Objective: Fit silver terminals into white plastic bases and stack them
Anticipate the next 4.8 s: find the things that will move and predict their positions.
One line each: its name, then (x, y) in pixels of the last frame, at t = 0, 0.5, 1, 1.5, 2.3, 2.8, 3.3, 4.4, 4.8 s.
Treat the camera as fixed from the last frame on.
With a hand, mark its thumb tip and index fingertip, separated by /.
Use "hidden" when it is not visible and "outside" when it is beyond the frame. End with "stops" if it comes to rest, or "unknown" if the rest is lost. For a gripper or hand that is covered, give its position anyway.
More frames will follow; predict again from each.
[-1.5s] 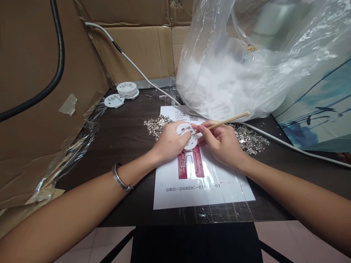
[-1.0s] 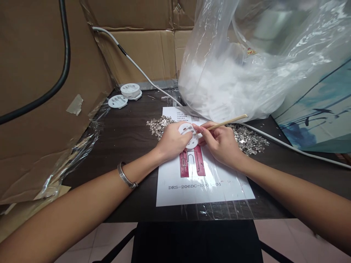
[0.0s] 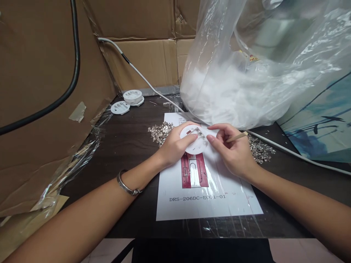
round white plastic base: (194, 139) (200, 137) (209, 138) (213, 141) (199, 149) (200, 149) (199, 150) (199, 146) (198, 146)
thin wooden stick: (233, 138) (230, 147) (236, 150) (241, 149) (244, 143) (239, 145) (238, 142) (244, 148) (242, 148)
left hand: (199, 135)/(202, 131) (194, 123)/(203, 128) (198, 126)/(200, 137) (201, 131)/(203, 137) (203, 140)/(206, 145) (204, 140)/(205, 147) (205, 143)/(206, 149) (204, 141)/(206, 139) (203, 140)/(204, 140)
right hand: (207, 138)/(207, 132) (200, 151)/(203, 128) (218, 145)/(205, 131) (220, 147)/(207, 132) (212, 135)/(214, 142) (207, 139)/(209, 143) (206, 139)/(208, 144) (214, 135)/(216, 145) (213, 135)/(214, 144)

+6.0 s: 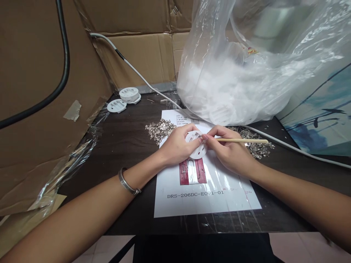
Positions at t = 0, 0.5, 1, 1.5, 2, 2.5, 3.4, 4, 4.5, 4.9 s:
round white plastic base: (196, 145) (197, 135) (199, 130) (201, 126) (202, 127) (209, 130) (200, 123) (196, 125) stops
thin wooden stick: (234, 140) (257, 141) (231, 149) (238, 148) (239, 148) (237, 142) (219, 134) (216, 130) stops
left hand: (204, 139)/(202, 140) (198, 130)/(200, 128) (195, 120)/(203, 114) (191, 115)/(201, 126) (194, 118)/(202, 119) (206, 137)/(213, 125) (210, 138)/(200, 109) (209, 136)/(199, 111) (209, 140)/(199, 113) (199, 128)/(195, 111)
right hand: (204, 137)/(208, 145) (224, 122)/(214, 132) (203, 141)/(201, 128) (209, 135)/(206, 127) (210, 132)/(207, 129) (214, 131)/(212, 125) (224, 125)/(219, 105) (218, 125)/(228, 117) (217, 125)/(231, 120) (219, 124)/(233, 119)

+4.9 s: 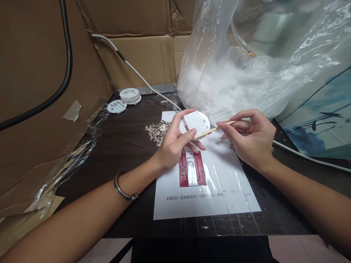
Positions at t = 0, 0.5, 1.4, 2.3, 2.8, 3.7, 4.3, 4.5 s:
thin wooden stick: (215, 129) (215, 130) (216, 129) (214, 130) (215, 130) (214, 129) (215, 126) (218, 123)
left hand: (199, 130)/(195, 113) (197, 131)/(196, 115) (197, 129)/(197, 117) (210, 141)/(196, 114) (209, 139)/(198, 110) (208, 138)/(205, 112) (208, 139)/(198, 109) (206, 136)/(194, 109)

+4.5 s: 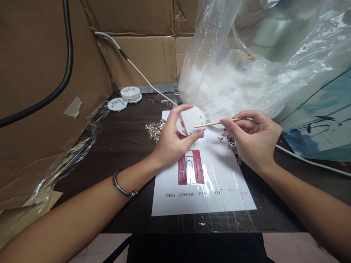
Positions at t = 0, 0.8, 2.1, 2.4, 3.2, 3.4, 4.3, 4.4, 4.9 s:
round white plastic base: (191, 121) (193, 124) (204, 135) (204, 137) (201, 139) (201, 138) (201, 138) (201, 139) (200, 130)
thin wooden stick: (217, 123) (216, 135) (251, 152) (247, 138) (250, 133) (249, 132) (249, 133) (250, 133) (248, 141)
left hand: (205, 136)/(194, 109) (202, 133)/(196, 113) (197, 123)/(192, 140) (197, 125)/(191, 142) (189, 127)/(192, 147) (190, 127)/(193, 149) (190, 127)/(191, 148) (191, 124)/(191, 143) (209, 146)/(198, 111)
right hand: (220, 122)/(232, 121) (226, 123)/(226, 125) (211, 136)/(225, 134) (212, 131)/(211, 129) (212, 127)/(211, 144) (212, 125)/(209, 142) (211, 126)/(210, 143) (210, 128)/(206, 139) (210, 128)/(209, 126)

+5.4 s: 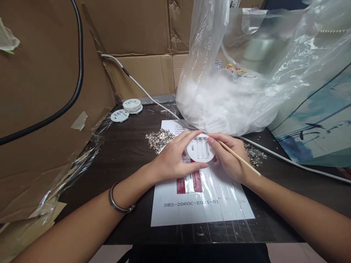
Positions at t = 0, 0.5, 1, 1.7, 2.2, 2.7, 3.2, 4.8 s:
round white plastic base: (200, 148) (117, 98) (131, 100) (129, 101) (127, 101) (126, 98) (129, 98) (130, 102)
thin wooden stick: (236, 156) (230, 160) (230, 161) (229, 162) (229, 162) (229, 162) (229, 162) hidden
left hand: (207, 166)/(206, 132) (126, 102)/(117, 100) (141, 105)/(131, 100) unknown
right hand: (208, 138)/(202, 137) (203, 143)/(198, 139) (203, 143)/(197, 143) (201, 144)/(196, 146) stops

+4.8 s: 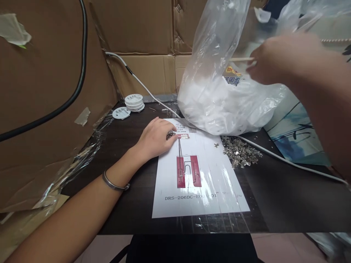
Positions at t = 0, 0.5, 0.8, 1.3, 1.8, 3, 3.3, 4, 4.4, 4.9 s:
round white plastic base: hidden hidden hidden hidden hidden (192, 143) (183, 130) (175, 128) (172, 126) (169, 125)
thin wooden stick: hidden hidden (222, 92) (218, 96) hidden (210, 163) (209, 151) (207, 128) (206, 120) (192, 134)
left hand: (177, 136)/(176, 134) (170, 134)/(172, 135) (173, 133)/(175, 133) (186, 144)/(189, 138) (186, 146)/(188, 147) (189, 134)/(201, 140) (182, 125)/(185, 128) (180, 124)/(179, 129) (177, 122)/(174, 131) (173, 120)/(172, 126)

